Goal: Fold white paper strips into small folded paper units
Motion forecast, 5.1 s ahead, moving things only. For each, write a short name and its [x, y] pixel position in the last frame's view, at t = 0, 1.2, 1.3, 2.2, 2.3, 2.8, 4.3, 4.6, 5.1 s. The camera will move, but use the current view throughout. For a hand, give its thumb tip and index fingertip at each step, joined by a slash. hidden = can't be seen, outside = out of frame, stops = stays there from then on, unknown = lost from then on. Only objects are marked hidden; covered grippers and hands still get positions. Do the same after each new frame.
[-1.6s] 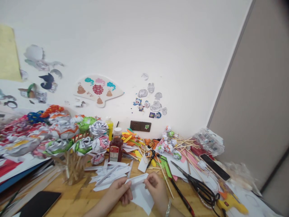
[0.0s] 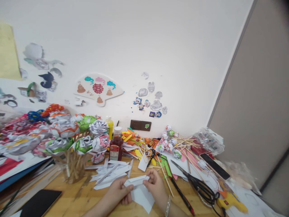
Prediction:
white paper strip: [136, 181] [137, 194] [137, 193] [136, 186] [136, 186] [136, 186] [135, 188] stops
left hand: [135, 183]/[132, 191] [135, 198]/[136, 203] [137, 196]/[136, 201] [134, 186]/[133, 191] [134, 187]/[133, 190] [135, 187]/[134, 192] [136, 188]/[134, 194] [136, 191]/[134, 193] [135, 185]/[134, 194]
right hand: [144, 182]/[148, 177] [135, 201]/[135, 193] [136, 200]/[137, 193] [141, 185]/[139, 183] [141, 184]/[139, 184] [140, 185]/[138, 186] [141, 183]/[141, 190] [140, 184]/[140, 192] [138, 189]/[137, 191]

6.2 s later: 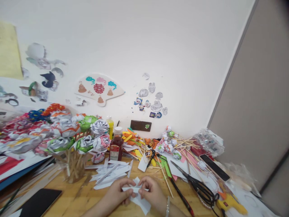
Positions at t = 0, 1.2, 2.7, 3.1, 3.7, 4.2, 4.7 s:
white paper strip: [134, 189] [133, 186] [129, 180] [130, 187] [128, 183] [119, 171] [117, 174]
left hand: [136, 189]/[135, 186] [130, 177]/[128, 194] [126, 170]/[121, 189] [129, 174]/[125, 194] [130, 176]/[128, 181] [120, 170]/[119, 162] [135, 195]/[134, 203]
right hand: [138, 191]/[139, 186] [139, 189]/[145, 200] [140, 188]/[143, 202] [135, 196]/[141, 203] [136, 198]/[136, 198] [138, 198]/[138, 190] [139, 195]/[140, 181]

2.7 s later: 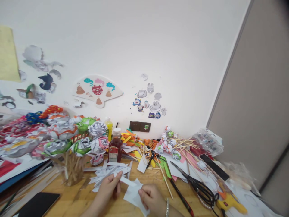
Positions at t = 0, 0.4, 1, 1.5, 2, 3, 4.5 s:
white paper strip: [128, 182] [128, 189] [127, 185] [117, 173] [116, 175] stops
white paper strip: hidden hidden hidden [137, 189] [140, 190] [145, 190] [136, 179]
left hand: [125, 172]/[120, 191] [128, 176]/[124, 196] [129, 178]/[127, 183] [119, 172]/[118, 163] [134, 197]/[133, 206] [136, 196]/[134, 206] [128, 179]/[132, 179]
right hand: [139, 189]/[142, 204] [134, 198]/[140, 205] [136, 200]/[136, 200] [137, 200]/[138, 191] [139, 196]/[139, 183] [147, 178]/[147, 180] [145, 182]/[144, 181]

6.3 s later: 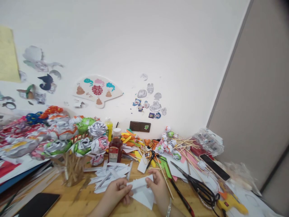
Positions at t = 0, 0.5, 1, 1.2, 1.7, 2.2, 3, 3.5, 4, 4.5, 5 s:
white paper strip: [140, 182] [139, 183] [139, 182] [141, 181] [146, 187] [146, 187] [147, 189] [144, 185] [142, 183] [140, 189] [137, 192]
left hand: [135, 185]/[130, 190] [134, 184]/[130, 190] [134, 184]/[129, 190] [134, 184]/[130, 191] [138, 190]/[134, 197] [138, 189]/[133, 196] [138, 190]/[133, 198] [136, 186]/[131, 193] [135, 186]/[130, 193] [139, 195]/[135, 199] [141, 199]/[133, 202]
right hand: [146, 179]/[149, 174] [146, 178]/[148, 174] [146, 178]/[149, 174] [146, 181]/[144, 177] [137, 192]/[135, 206] [137, 193]/[135, 206] [137, 193]/[137, 209] [141, 185]/[138, 202] [144, 180]/[142, 195] [141, 186]/[143, 203] [144, 181]/[144, 198]

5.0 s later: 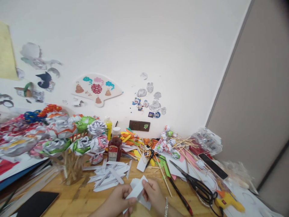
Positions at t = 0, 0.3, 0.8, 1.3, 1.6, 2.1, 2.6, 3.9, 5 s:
white paper strip: [136, 190] [136, 191] [138, 186] [148, 172] [134, 189] [134, 182] [133, 183] [134, 177] [138, 177]
left hand: [140, 197]/[132, 201] [140, 196]/[133, 199] [138, 193]/[132, 200] [134, 185]/[129, 199] [135, 185]/[136, 199] [134, 185]/[137, 193] [136, 188]/[139, 186] [132, 179]/[134, 184] [137, 189]/[137, 192]
right hand: [143, 180]/[143, 196] [142, 181]/[142, 195] [144, 179]/[145, 194] [151, 171]/[151, 186] [134, 200]/[131, 187] [133, 204]/[133, 176] [138, 195]/[133, 177] [137, 194]/[134, 192] [139, 186]/[140, 186]

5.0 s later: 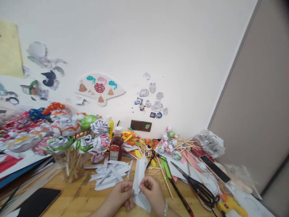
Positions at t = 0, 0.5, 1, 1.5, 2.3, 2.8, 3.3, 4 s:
left hand: [139, 189]/[137, 192] [138, 189]/[135, 193] [142, 193]/[136, 200] [141, 194]/[138, 198] [140, 191]/[136, 199] [140, 191]/[136, 200] [140, 189]/[136, 194] [139, 191]/[137, 195]
right hand: [139, 186]/[141, 186] [139, 186]/[141, 186] [139, 189]/[140, 188] [138, 190]/[140, 187] [138, 189]/[139, 187] [138, 190]/[139, 188] [137, 191]/[138, 187] [137, 193]/[137, 190]

